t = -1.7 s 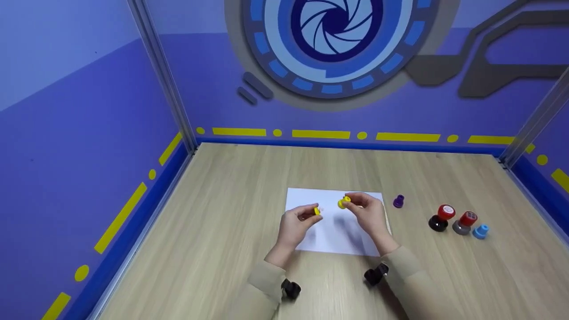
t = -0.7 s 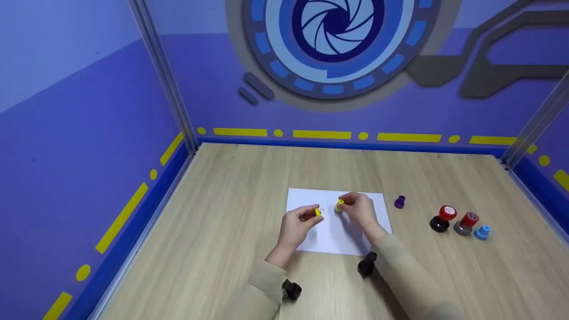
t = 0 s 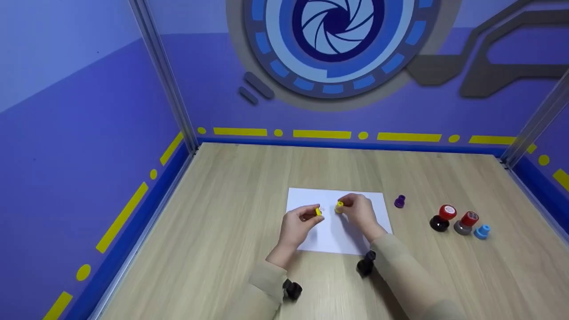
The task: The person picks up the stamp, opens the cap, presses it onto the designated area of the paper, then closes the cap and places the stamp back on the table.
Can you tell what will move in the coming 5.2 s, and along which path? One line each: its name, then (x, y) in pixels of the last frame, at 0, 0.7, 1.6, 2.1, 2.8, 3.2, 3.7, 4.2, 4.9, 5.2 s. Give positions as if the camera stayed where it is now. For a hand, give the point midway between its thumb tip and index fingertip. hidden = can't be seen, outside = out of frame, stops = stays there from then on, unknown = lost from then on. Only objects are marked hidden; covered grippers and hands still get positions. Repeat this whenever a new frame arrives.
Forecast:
small yellow stamp: (340, 207) (339, 206) (339, 206) (339, 206) (346, 196) (360, 194) (348, 210) (339, 216) stops
yellow stamp cap: (318, 212) (318, 211) (319, 212) (318, 211) (318, 211) (318, 211) (325, 213) (329, 216) stops
left hand: (325, 214) (325, 214) (325, 215) (324, 213) (325, 214) (324, 213) (331, 216) (335, 220) stops
right hand: (341, 208) (341, 210) (340, 209) (340, 209) (348, 198) (363, 195) (351, 209) (343, 218) stops

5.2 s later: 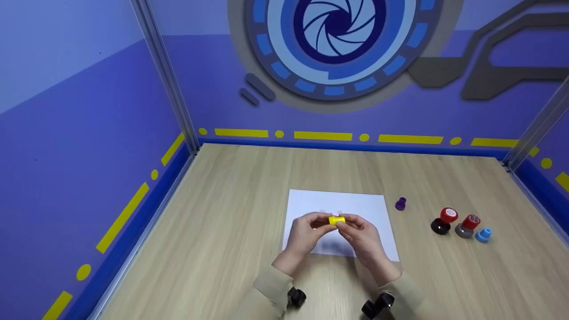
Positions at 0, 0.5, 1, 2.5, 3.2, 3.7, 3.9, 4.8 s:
small yellow stamp: (340, 220) (339, 221) (339, 220) (372, 206) (409, 206) (407, 210) stops
yellow stamp cap: (332, 220) (331, 221) (332, 220) (365, 208) (403, 210) stops
left hand: (338, 224) (338, 224) (338, 224) (313, 223) (312, 228) unknown
right hand: (341, 222) (341, 223) (342, 221) (375, 207) (409, 209) stops

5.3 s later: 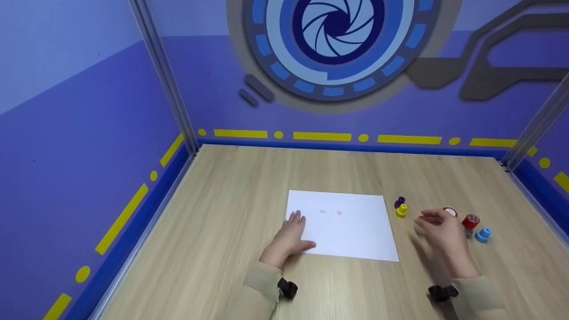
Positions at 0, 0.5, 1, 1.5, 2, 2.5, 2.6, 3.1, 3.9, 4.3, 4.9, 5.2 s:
small light blue stamp: (484, 234) (484, 234) (484, 234) (484, 234) (485, 233) (492, 232) (494, 231) (496, 223) (444, 206) (402, 203) (375, 210) (365, 213)
light blue stamp cap: (481, 238) (481, 238) (481, 238) (480, 237) (481, 237) (487, 236) (489, 235) (490, 227) (439, 209) (397, 206) (371, 213) (361, 218)
right hand: (420, 219) (469, 223) (502, 231) (489, 230) (490, 230) (497, 228) (500, 228) (503, 220) (447, 204) (405, 200) (377, 209) (367, 213)

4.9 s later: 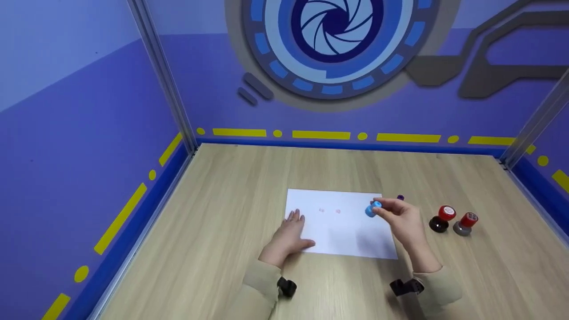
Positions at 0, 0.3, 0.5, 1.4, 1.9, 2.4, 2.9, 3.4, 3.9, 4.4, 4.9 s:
small light blue stamp: (374, 208) (364, 212) (361, 213) (346, 219) (345, 220) (345, 220) (345, 220) (345, 220) (345, 221) (348, 217) (354, 213)
light blue stamp cap: (370, 212) (360, 216) (358, 216) (339, 222) (338, 223) (338, 223) (338, 223) (338, 223) (338, 223) (332, 220) (331, 219)
left hand: (311, 231) (317, 226) (327, 222) (346, 225) (345, 227) (344, 226) (344, 227) (344, 227) (344, 228) (336, 224) (337, 221)
right hand: (376, 207) (365, 211) (363, 212) (348, 220) (347, 221) (347, 221) (347, 221) (348, 221) (348, 221) (351, 218) (359, 213)

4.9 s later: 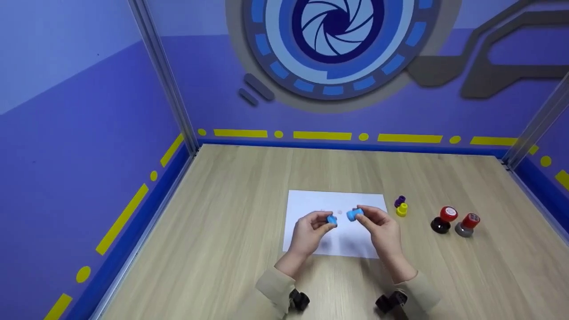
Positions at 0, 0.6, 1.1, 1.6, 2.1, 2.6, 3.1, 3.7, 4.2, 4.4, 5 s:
small light blue stamp: (355, 214) (361, 204) (357, 208) (356, 210) (356, 209) (356, 209) (355, 210) (355, 209) (355, 210) (356, 210) (358, 201)
right hand: (360, 214) (364, 205) (359, 207) (358, 210) (355, 212) (356, 212) (355, 212) (356, 212) (356, 213) (356, 213) (358, 202)

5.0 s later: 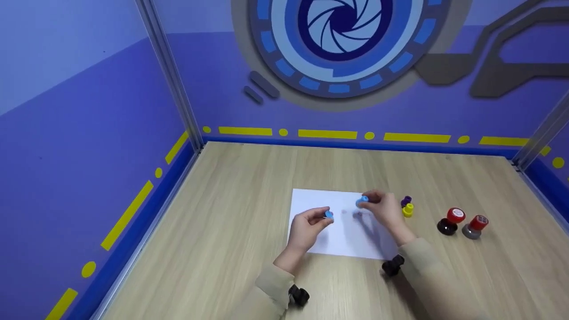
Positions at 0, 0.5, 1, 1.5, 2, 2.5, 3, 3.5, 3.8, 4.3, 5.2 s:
small light blue stamp: (363, 201) (370, 200) (351, 216) (348, 218) (347, 219) (347, 221) (347, 220) (353, 216) (364, 212) (396, 210) (412, 217)
light blue stamp cap: (328, 214) (331, 215) (337, 218) (340, 219) (339, 220) (339, 221) (340, 221) (346, 217) (357, 213) (389, 211) (409, 222)
left hand: (334, 216) (337, 216) (341, 219) (344, 222) (344, 223) (344, 224) (344, 223) (334, 221) (323, 220) (317, 226) (317, 234)
right hand: (363, 202) (374, 200) (354, 216) (350, 220) (349, 222) (347, 224) (348, 221) (357, 215) (366, 211) (396, 209) (413, 220)

